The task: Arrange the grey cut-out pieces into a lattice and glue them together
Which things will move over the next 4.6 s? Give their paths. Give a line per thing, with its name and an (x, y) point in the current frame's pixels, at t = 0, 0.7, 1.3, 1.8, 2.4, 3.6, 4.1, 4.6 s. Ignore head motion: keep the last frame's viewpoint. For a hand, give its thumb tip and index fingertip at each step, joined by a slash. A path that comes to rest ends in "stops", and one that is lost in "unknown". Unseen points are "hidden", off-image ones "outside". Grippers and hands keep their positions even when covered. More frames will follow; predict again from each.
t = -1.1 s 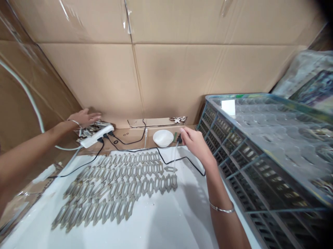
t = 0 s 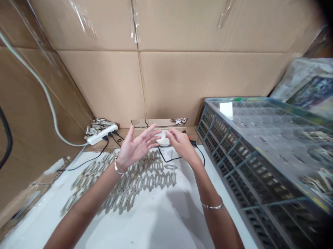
left hand: (134, 125)/(157, 125) (150, 131)/(163, 127) (151, 132)/(167, 128) (156, 135)/(167, 131) (157, 136)/(166, 134) (156, 135)/(168, 134) (155, 136)/(159, 134) (126, 123)/(127, 119)
right hand: (168, 132)/(166, 139) (158, 137)/(161, 135) (164, 134)/(163, 133) (164, 136)/(165, 135) (169, 134)/(168, 132) (166, 136)/(165, 136) (167, 132)/(168, 135) (172, 128)/(174, 130)

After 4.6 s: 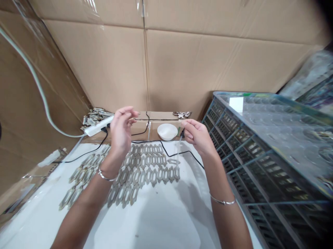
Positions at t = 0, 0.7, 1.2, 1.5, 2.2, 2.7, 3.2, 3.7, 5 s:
left hand: (130, 114)/(131, 109) (165, 135)/(167, 133) (173, 130)/(171, 131) (195, 124)/(193, 126) (203, 122)/(206, 117) (203, 120)/(206, 116) (215, 114)/(217, 110) (216, 82)/(216, 88) (151, 102)/(153, 100)
right hand: (182, 122)/(183, 124) (168, 134)/(168, 138) (207, 116)/(208, 118) (244, 109)/(241, 114) (237, 110)/(233, 114) (225, 112)/(222, 117) (206, 125)/(201, 126) (211, 118)/(208, 115) (209, 135)/(208, 131)

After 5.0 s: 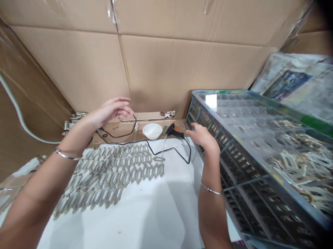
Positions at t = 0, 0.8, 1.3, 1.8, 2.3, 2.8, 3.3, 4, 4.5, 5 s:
left hand: (128, 103)/(131, 101) (133, 144)/(135, 140) (113, 153)/(117, 152) (111, 162)/(112, 164) (105, 159)/(106, 161) (87, 147)/(89, 148) (84, 148)/(87, 150) (86, 150)/(90, 150) stops
right hand: (187, 131)/(188, 127) (135, 133)/(134, 142) (116, 156)/(115, 155) (110, 161)/(118, 167) (109, 163)/(115, 168) (101, 189)/(106, 193) stops

